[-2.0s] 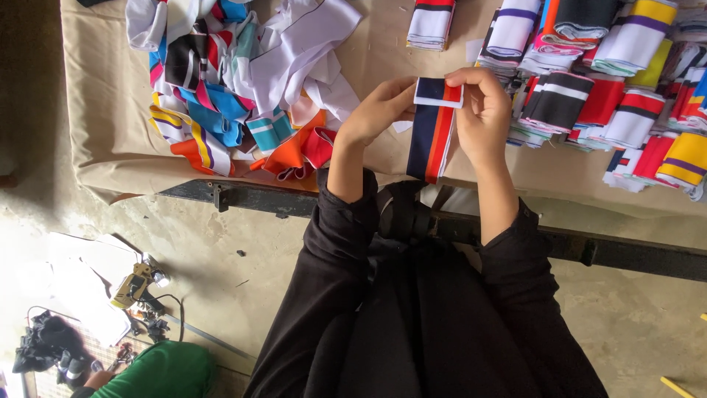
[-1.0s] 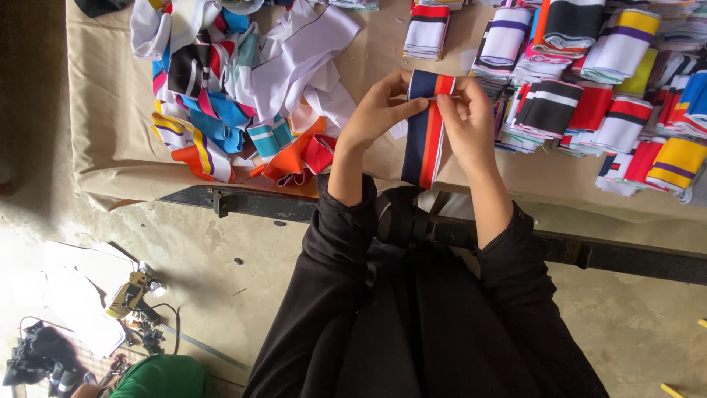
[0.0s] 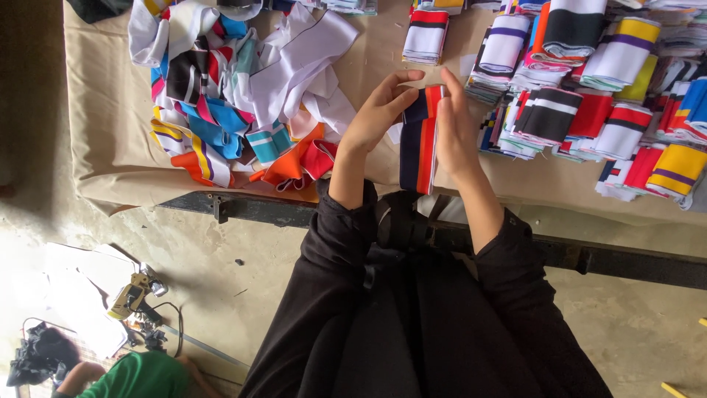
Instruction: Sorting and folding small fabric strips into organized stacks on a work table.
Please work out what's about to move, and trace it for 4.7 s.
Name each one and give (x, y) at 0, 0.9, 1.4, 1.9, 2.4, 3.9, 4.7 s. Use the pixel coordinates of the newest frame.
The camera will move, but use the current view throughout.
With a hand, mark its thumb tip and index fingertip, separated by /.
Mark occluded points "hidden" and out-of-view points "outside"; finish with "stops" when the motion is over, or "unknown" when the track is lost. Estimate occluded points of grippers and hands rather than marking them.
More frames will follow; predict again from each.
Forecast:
navy and orange striped fabric strip: (421, 135) (424, 130) (421, 112) (431, 108) (427, 108) (430, 98) (579, 152)
left hand: (414, 90)/(424, 77) (418, 87)/(427, 89) (414, 85)/(423, 69) (414, 75)/(426, 71) (417, 88)/(424, 70) (424, 102)/(426, 72) (434, 131)/(446, 102)
right hand: (446, 98)/(447, 69) (436, 101)/(432, 100) (434, 99)/(448, 68) (439, 99)/(439, 92) (454, 94)/(446, 73) (437, 104)/(442, 83) (592, 153)/(607, 147)

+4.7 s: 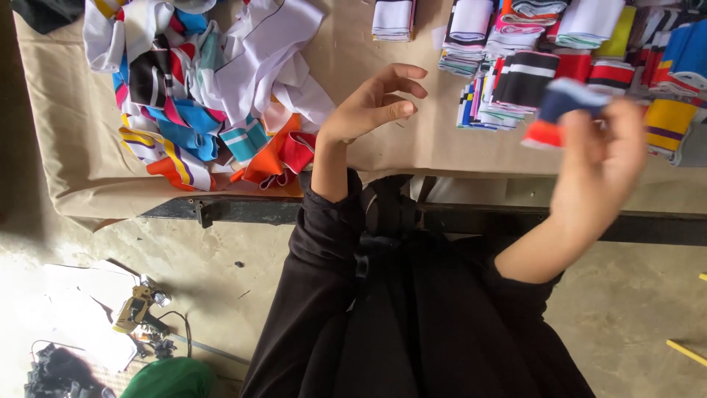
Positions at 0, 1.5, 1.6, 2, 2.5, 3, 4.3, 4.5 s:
navy and orange striped fabric strip: (563, 114) (610, 87) (607, 87) (603, 86) (608, 86) (619, 81) stops
blue and pink striped fabric strip: (183, 115) (183, 115) (183, 115) (183, 115) (183, 115) (183, 115) (221, 80) (299, 98)
left hand: (412, 108)/(422, 76) (398, 91)/(408, 66) (398, 90)/(408, 66) (398, 90)/(406, 65) (397, 90)/(406, 66) (317, 44)/(317, 28) (316, 47)/(297, 28) (395, 109)/(403, 98)
right hand: (577, 114)/(592, 105) (628, 85)/(644, 86) (621, 85)/(639, 87) (620, 88)/(630, 84) (629, 87)/(642, 80) (671, 107)/(663, 107) (397, 114)/(394, 88) (385, 119)/(389, 69)

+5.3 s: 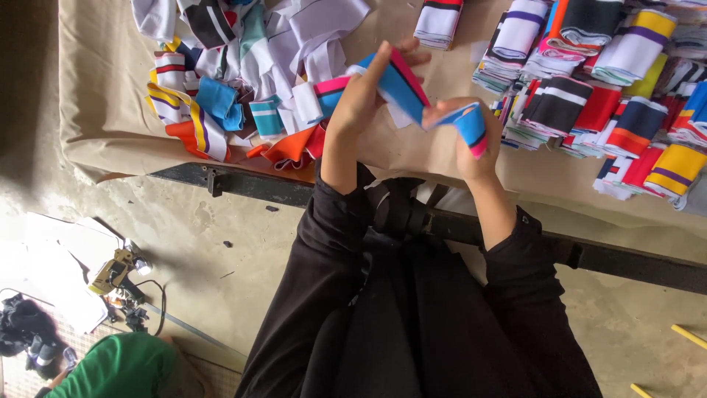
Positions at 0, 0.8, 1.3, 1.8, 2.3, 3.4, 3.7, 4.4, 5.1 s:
blue and pink striped fabric strip: (403, 88) (415, 112) (451, 141) (465, 156) (467, 183) (462, 186) (463, 190) (457, 182) (462, 181)
left hand: (387, 46)/(416, 41) (381, 43)/(399, 44) (451, 52)/(443, 60) (460, 146)/(457, 145) (464, 173)/(464, 168) (459, 183)/(461, 173) (461, 188)/(473, 167) (440, 169)/(460, 165) (453, 170)/(474, 162)
right hand: (461, 113)/(440, 109) (455, 178)/(453, 163) (470, 192)/(473, 188) (478, 182)/(490, 165) (487, 167)/(488, 168) (476, 175)/(479, 171) (481, 171)/(477, 177) (491, 166)/(469, 184) (476, 172)/(498, 143)

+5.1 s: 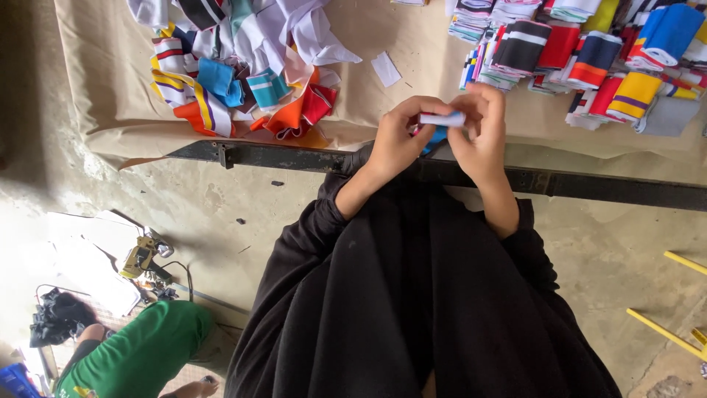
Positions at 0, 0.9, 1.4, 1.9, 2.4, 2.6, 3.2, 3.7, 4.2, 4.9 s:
blue and pink striped fabric strip: (439, 125) (444, 120) (440, 117) (440, 114) (447, 104) (442, 110) (434, 110) (439, 106) (445, 103) (446, 113)
left hand: (433, 117)/(449, 108) (444, 116)/(443, 116) (446, 117)/(440, 104) (440, 102)/(439, 100) (448, 114)/(443, 99) (443, 104)/(444, 89) (430, 100)/(434, 79) (442, 105)/(447, 73) (446, 97)/(432, 92) (414, 91)/(440, 89)
right hand: (453, 117)/(467, 88) (463, 99)/(449, 121) (457, 106)/(450, 95) (450, 105)/(448, 89) (459, 105)/(460, 101) (456, 100)/(452, 98) (462, 112)/(468, 75) (444, 112)/(451, 87) (461, 101)/(457, 81) (462, 99)/(453, 104)

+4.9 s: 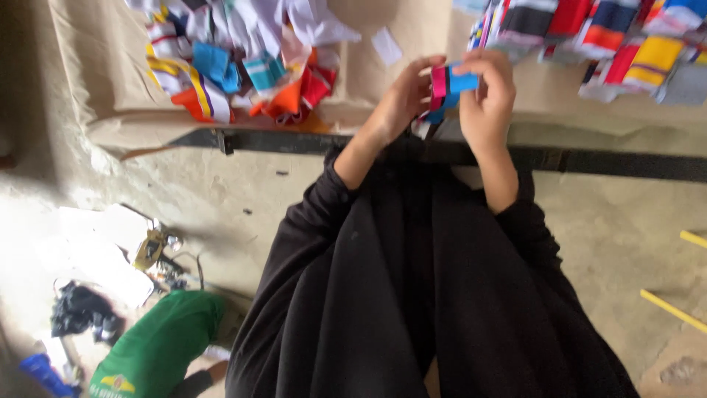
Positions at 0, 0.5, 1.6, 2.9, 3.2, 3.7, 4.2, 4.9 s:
blue and pink striped fabric strip: (451, 85) (442, 77) (442, 81) (444, 84) (446, 96) (440, 87) (448, 86) (436, 83)
left hand: (416, 63)/(444, 61) (431, 63)/(442, 52) (437, 79)/(442, 58) (436, 81)/(444, 67) (425, 69)/(443, 69) (430, 77)/(431, 54) (430, 74)/(429, 48) (428, 72)/(426, 48)
right hand: (468, 68)/(458, 74) (439, 86)/(454, 51) (450, 99)/(470, 56) (448, 92)/(457, 62) (458, 85)/(458, 80) (461, 90)/(468, 53) (457, 82)/(456, 72) (441, 103)/(464, 60)

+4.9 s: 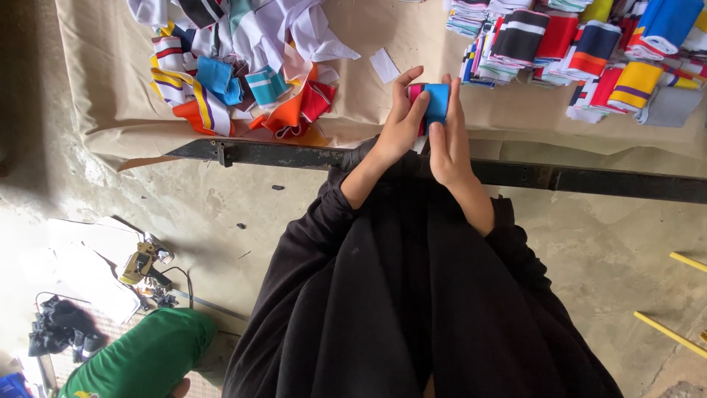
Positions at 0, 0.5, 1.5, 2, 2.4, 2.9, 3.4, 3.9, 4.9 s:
blue and pink striped fabric strip: (431, 103) (440, 108) (484, 95) (562, 39) (560, 32) (558, 34) (651, 67) (600, 39) (593, 39)
left hand: (424, 93)/(421, 71) (414, 86)/(419, 78) (417, 94)/(415, 75) (386, 90)/(388, 74) stops
right hand: (436, 121)/(457, 82) (450, 104)/(449, 96) (491, 102)/(501, 88) (563, 54)/(581, 48) (562, 42)/(566, 42) (554, 51)/(557, 45) (645, 102)/(652, 95) (602, 61)/(611, 54) (594, 64)/(619, 47)

